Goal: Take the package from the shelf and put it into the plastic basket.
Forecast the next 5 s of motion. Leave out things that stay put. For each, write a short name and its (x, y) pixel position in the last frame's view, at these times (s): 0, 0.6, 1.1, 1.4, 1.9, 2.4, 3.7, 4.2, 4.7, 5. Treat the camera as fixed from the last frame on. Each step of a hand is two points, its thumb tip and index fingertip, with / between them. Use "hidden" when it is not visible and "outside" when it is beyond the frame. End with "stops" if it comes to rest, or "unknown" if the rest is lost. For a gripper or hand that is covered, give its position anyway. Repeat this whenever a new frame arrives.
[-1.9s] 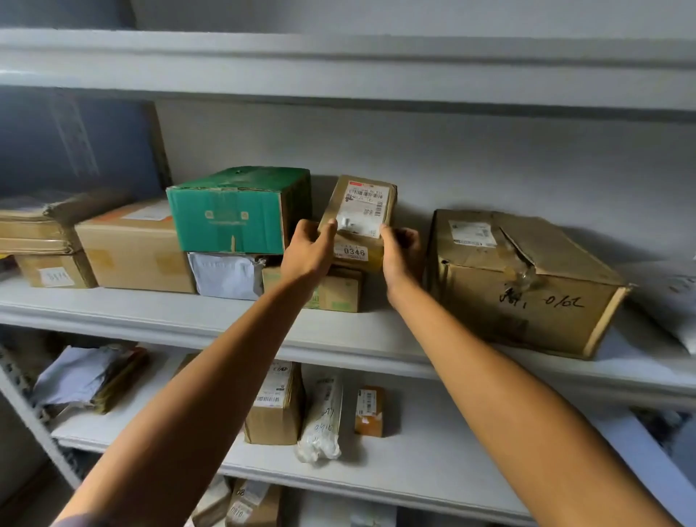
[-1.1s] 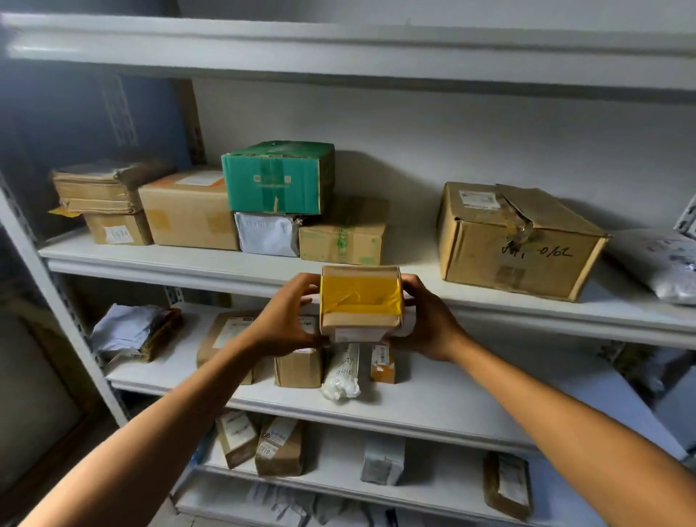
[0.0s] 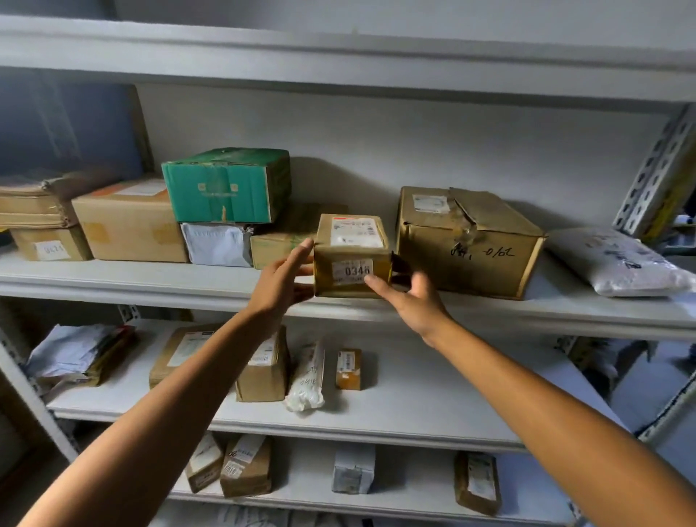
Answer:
small cardboard box with yellow tape: (352, 254) (373, 257) (368, 267) (376, 259) (371, 234) stops
flat cardboard box with green-printed tape: (288, 237) (288, 237) (288, 237) (288, 237) (288, 237) (291, 229) (266, 373) (266, 421) (422, 436) (495, 518)
left hand: (312, 242)/(324, 254) (349, 281)/(345, 261) (345, 298)/(349, 279) (350, 281)/(359, 272) (332, 259)/(328, 241) (292, 266)/(269, 238) (228, 395)/(235, 343) (240, 385)/(232, 368) (386, 494)/(393, 420) (465, 518)/(486, 505)
right hand: (365, 280)/(377, 268) (385, 279)/(413, 249) (376, 295)/(399, 272) (379, 277)/(403, 256) (362, 273)/(383, 232) (316, 256)/(344, 236) (316, 410)/(327, 364) (343, 413)/(359, 373) (435, 457)/(423, 442) outside/(504, 519)

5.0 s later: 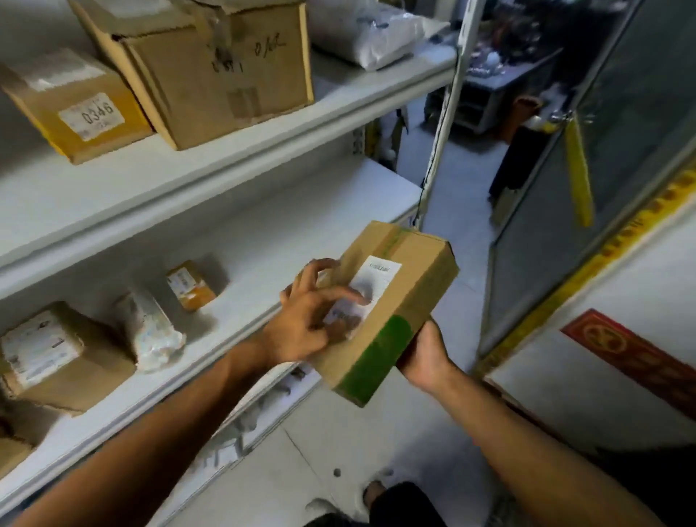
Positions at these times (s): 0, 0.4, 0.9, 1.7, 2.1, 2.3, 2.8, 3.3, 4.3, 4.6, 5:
flat cardboard box with green-printed tape: (378, 308) (440, 301) (606, 341) outside outside outside outside outside hidden hidden hidden
left hand: (359, 325)/(368, 303) (437, 311)/(418, 262) (590, 320)/(570, 304) outside outside outside outside outside (357, 330)/(363, 319) (204, 336)/(202, 326) outside
right hand: (404, 302)/(381, 300) (473, 292)/(455, 299) (668, 355)/(688, 345) outside outside outside outside outside (379, 328)/(376, 317) (245, 329)/(234, 319) (0, 301)/outside

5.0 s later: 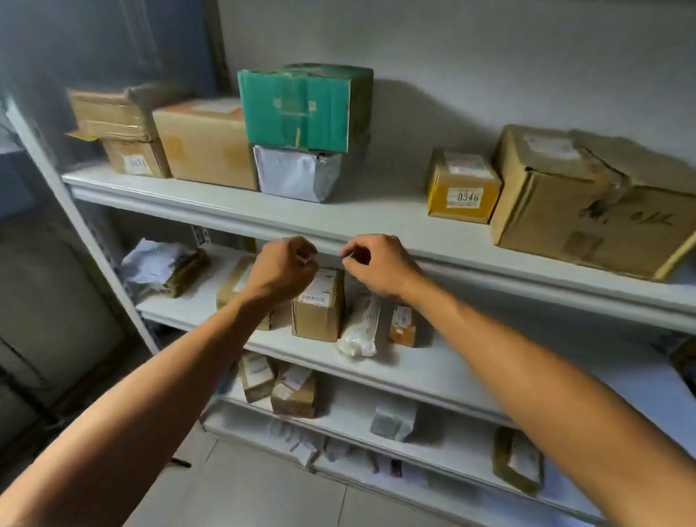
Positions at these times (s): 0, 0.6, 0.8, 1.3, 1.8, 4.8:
green cardboard box: (306, 108) (292, 101) (284, 104) (283, 138) (276, 239) (246, 376)
left hand: (314, 263)/(316, 253) (245, 86)/(235, 87) (213, 48)/(247, 87) (211, 145)/(244, 160) (230, 289)/(242, 251) (186, 332)/(211, 388)
right hand: (347, 260)/(340, 257) (341, 86)/(353, 92) (343, 65)/(357, 103) (320, 148)/(332, 167) (326, 300)/(337, 238) (311, 341)/(280, 413)

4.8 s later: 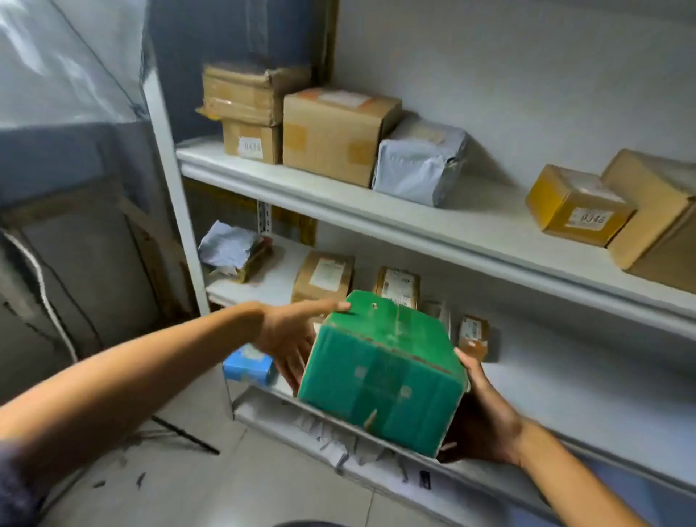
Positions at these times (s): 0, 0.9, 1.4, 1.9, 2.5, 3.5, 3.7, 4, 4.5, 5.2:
green cardboard box: (383, 373) (548, 170) outside outside stops
grey plastic mailer package: (419, 161) (419, 161) (419, 161) (419, 161) (431, 154) (449, 234) (464, 272) (516, 337) outside hidden
left hand: (343, 323)/(331, 379) (489, 138)/(476, 161) outside (551, 166)/(541, 161) (429, 166)/(418, 154) (412, 248)/(415, 253) (424, 284)/(428, 284) (458, 347)/(474, 344) outside unknown
right hand: (456, 346)/(408, 414) (616, 200)/(612, 187) outside (560, 193)/(569, 176) (455, 149)/(456, 165) (484, 243)/(473, 259) (497, 294)/(486, 284) (541, 374)/(533, 354) outside unknown

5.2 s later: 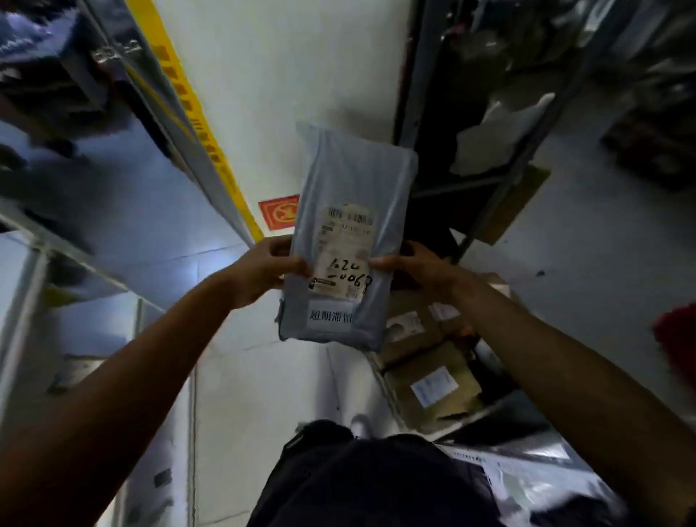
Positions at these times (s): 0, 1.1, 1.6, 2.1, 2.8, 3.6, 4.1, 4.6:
grey plastic mailer package: (345, 239) (424, 298) (421, 297) (417, 284) hidden hidden hidden hidden
left hand: (311, 276)/(319, 253) (395, 302)/(398, 301) (389, 303)/(394, 301) (339, 267)/(347, 269) outside unknown
right hand: (367, 264)/(365, 252) (410, 323)/(420, 325) (405, 326)/(417, 332) (363, 285)/(366, 282) outside unknown

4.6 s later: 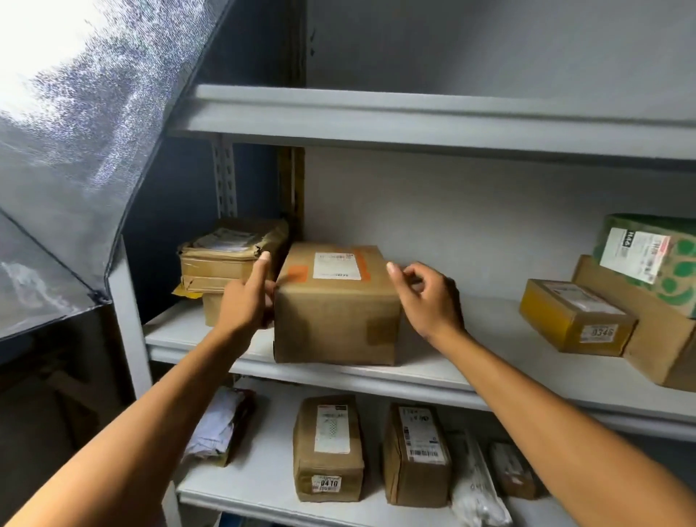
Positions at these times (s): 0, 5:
cardboard box with orange print: (336, 302) (432, 352)
left hand: (267, 252)/(279, 288) (359, 302)/(380, 317)
right hand: (390, 266)/(398, 287) (538, 357)/(479, 326)

